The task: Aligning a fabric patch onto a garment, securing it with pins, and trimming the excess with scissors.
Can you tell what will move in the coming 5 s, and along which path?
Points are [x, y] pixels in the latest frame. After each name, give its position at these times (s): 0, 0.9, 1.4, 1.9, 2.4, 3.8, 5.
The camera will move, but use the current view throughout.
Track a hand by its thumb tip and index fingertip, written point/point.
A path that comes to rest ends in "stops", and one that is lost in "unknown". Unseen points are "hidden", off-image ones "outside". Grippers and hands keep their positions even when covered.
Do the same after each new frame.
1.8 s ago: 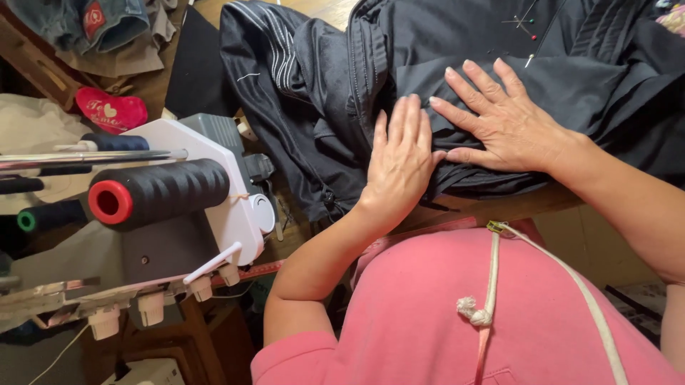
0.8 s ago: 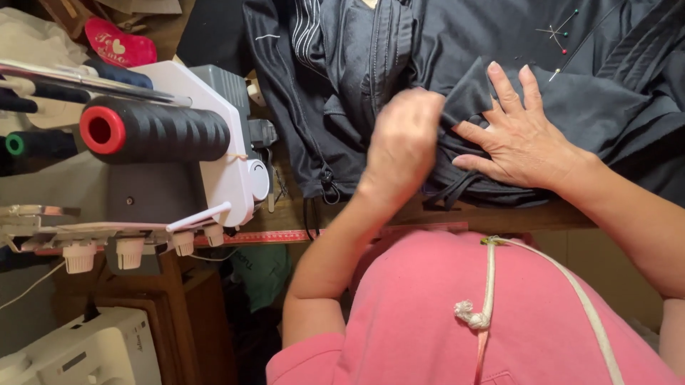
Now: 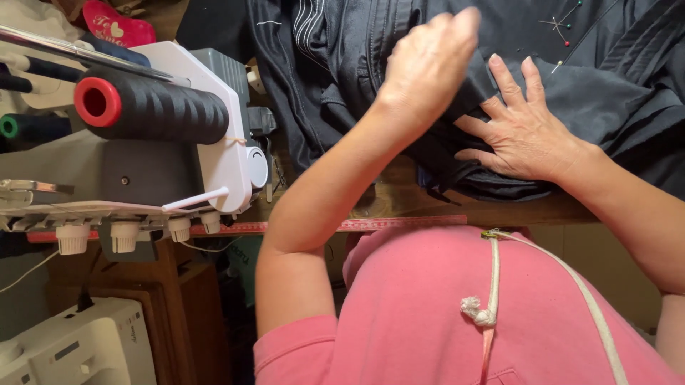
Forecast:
dark gray fabric patch strip: [551, 94] [551, 92] [550, 92] [551, 89] [563, 78] [511, 84] [528, 87]
red-headed pin: [564, 40] [564, 40] [564, 40] [564, 40] [564, 40] [563, 23] [554, 50]
left hand: [456, 36]/[462, 37] [439, 121]/[424, 111] [463, 108]/[449, 66] [501, 123]/[522, 96] [487, 140]/[463, 70] [440, 81]/[442, 82] [522, 92]/[506, 66]
right hand: [460, 156]/[459, 119] [460, 159]/[460, 115] [460, 163]/[457, 118] [474, 150]/[455, 110] [482, 144]/[479, 112] [568, 28]/[574, 27] [563, 53]/[563, 48]

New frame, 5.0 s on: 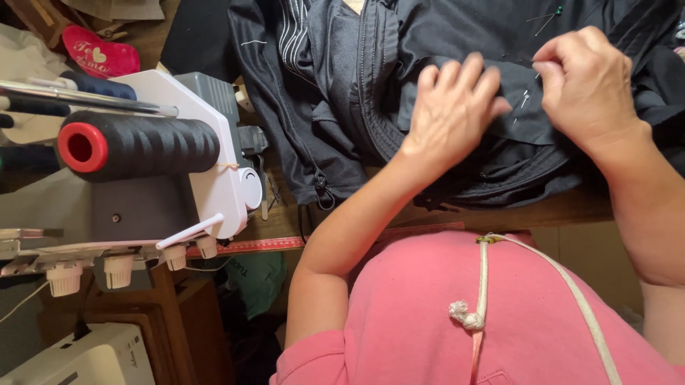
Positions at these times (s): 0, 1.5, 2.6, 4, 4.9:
dark gray fabric patch strip: [512, 102] [522, 101] [531, 101] [534, 102] [541, 89]
red-headed pin: [534, 62] [560, 44] [583, 16] [576, 19] hidden
white-headed pin: [537, 76] [541, 71] [554, 47] [566, 27] [560, 31]
white-headed pin: [524, 99] [524, 99] [524, 99] [524, 99] [561, 30]
left hand: [506, 106]/[489, 82] [477, 68]/[466, 58] [477, 65]/[462, 64] stops
right hand: [543, 64]/[542, 59] [544, 60]/[565, 47] [580, 34]/[585, 35] [575, 24]/[599, 32] [573, 19]/[592, 31]

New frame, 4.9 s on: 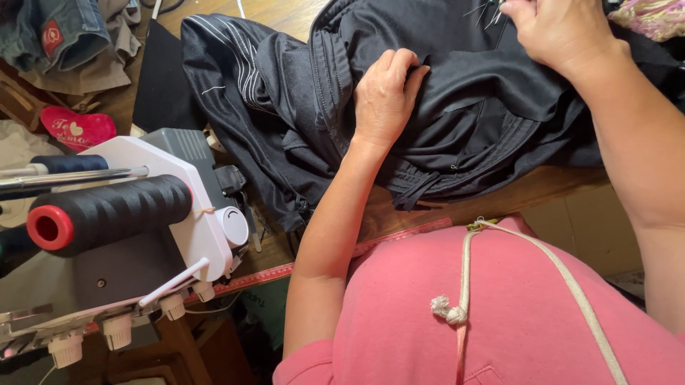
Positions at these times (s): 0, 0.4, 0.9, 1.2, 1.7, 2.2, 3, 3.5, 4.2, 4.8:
dark gray fabric patch strip: [487, 77] [452, 80] [449, 77] [454, 84] [429, 68] [419, 80] [419, 71] [384, 75] [400, 76] [385, 70]
left hand: [424, 67]/[411, 68] [424, 56]/[408, 54] [417, 48]/[404, 46] [379, 35]/[371, 32] [275, 53]/[265, 47] [400, 120]/[390, 102] [307, 71]/[316, 86] [245, 82]/[267, 82] [359, 88]/[368, 101] [329, 83]/[343, 94]
right hand: [507, 5]/[528, 12] [474, 115]/[480, 92] [527, 68]/[515, 58] [534, 106]/[521, 97] [560, 139]/[571, 123] [540, 37]/[535, 48] [543, 81]/[546, 77] [494, 110]/[479, 104] [510, 111]/[515, 105] [486, 109]/[488, 101]

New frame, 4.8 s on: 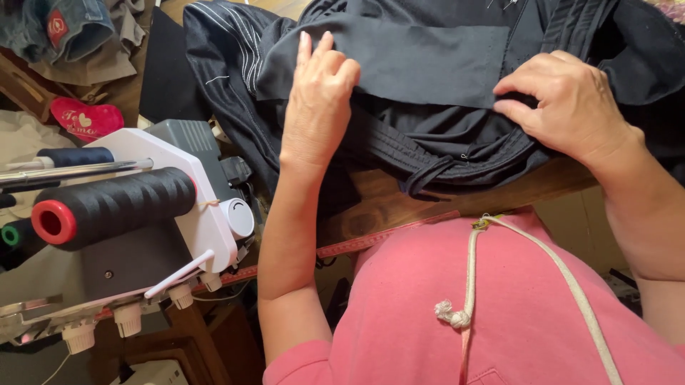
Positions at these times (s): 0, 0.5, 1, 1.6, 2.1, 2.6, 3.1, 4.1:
dark gray fabric patch strip: [391, 62] [387, 66] [386, 80] [386, 80] [386, 80] [386, 80] [386, 80] [399, 65]
left hand: [333, 74]/[348, 86] [382, 118]/[368, 71] [431, 191]/[415, 128] [370, 165]/[385, 160] [354, 147]/[356, 152] [361, 156]/[376, 163] [371, 162]/[373, 126] [377, 98]/[385, 109]
right hand: [499, 100]/[500, 91] [480, 113]/[487, 94] [480, 187]/[478, 138] [560, 164]/[538, 154] [577, 154]/[550, 145] [496, 174]/[466, 158] [549, 179]/[504, 159] [504, 91]/[501, 89]

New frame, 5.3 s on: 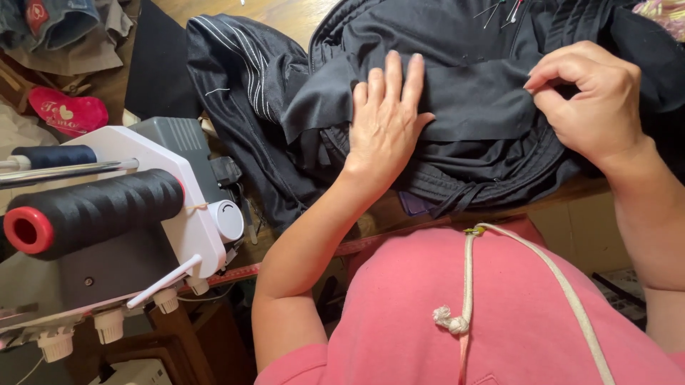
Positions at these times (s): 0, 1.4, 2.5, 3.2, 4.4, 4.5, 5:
dark gray fabric patch strip: [428, 98] [423, 93] [410, 97] [410, 98] [409, 94] stops
left hand: [429, 117]/[416, 57] [377, 72]/[395, 75] [434, 203]/[397, 162] [419, 219]/[394, 165] [386, 127]/[400, 127] [380, 129]/[388, 142] [500, 163]/[467, 79]
right hand: [545, 82]/[532, 87] [498, 122]/[499, 101] [476, 154]/[466, 145] [500, 149]/[480, 155] [457, 126]/[459, 122] [455, 129]/[458, 123] [472, 115]/[482, 76]

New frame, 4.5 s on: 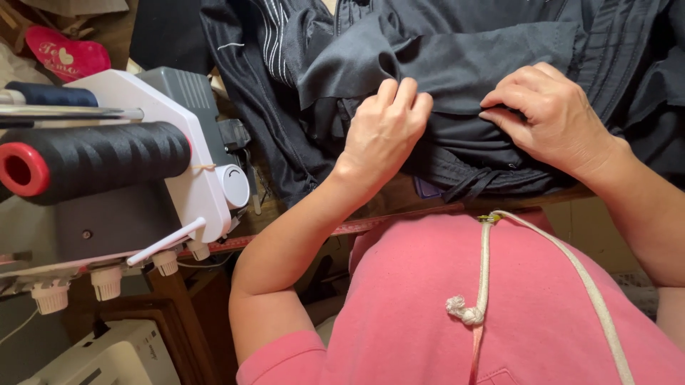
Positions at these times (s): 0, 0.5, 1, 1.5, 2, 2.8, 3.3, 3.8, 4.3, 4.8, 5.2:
dark gray fabric patch strip: [439, 66] [434, 67] [438, 64] [445, 69] [437, 64] [453, 71] [446, 66] [445, 66] [442, 67] stops
red-headed pin: hidden hidden outside outside outside outside outside outside [566, 12] [546, 14] [550, 14]
left hand: [403, 102]/[411, 117] [526, 150]/[504, 55] [475, 61]/[482, 71] [493, 43]/[491, 32] [506, 126]/[497, 41] [556, 144]/[556, 53] [564, 139]/[560, 50] [562, 132]/[566, 57] [561, 130]/[555, 48] [562, 136]/[553, 50] [560, 140]/[556, 57]
right hand: [482, 109]/[487, 104] [503, 96]/[520, 53] [548, 41]/[553, 29] [538, 38]/[551, 19] [512, 80]/[536, 26] outside outside outside [567, 10]/[572, 9] [556, 17]/[557, 20] [552, 16]/[555, 15]

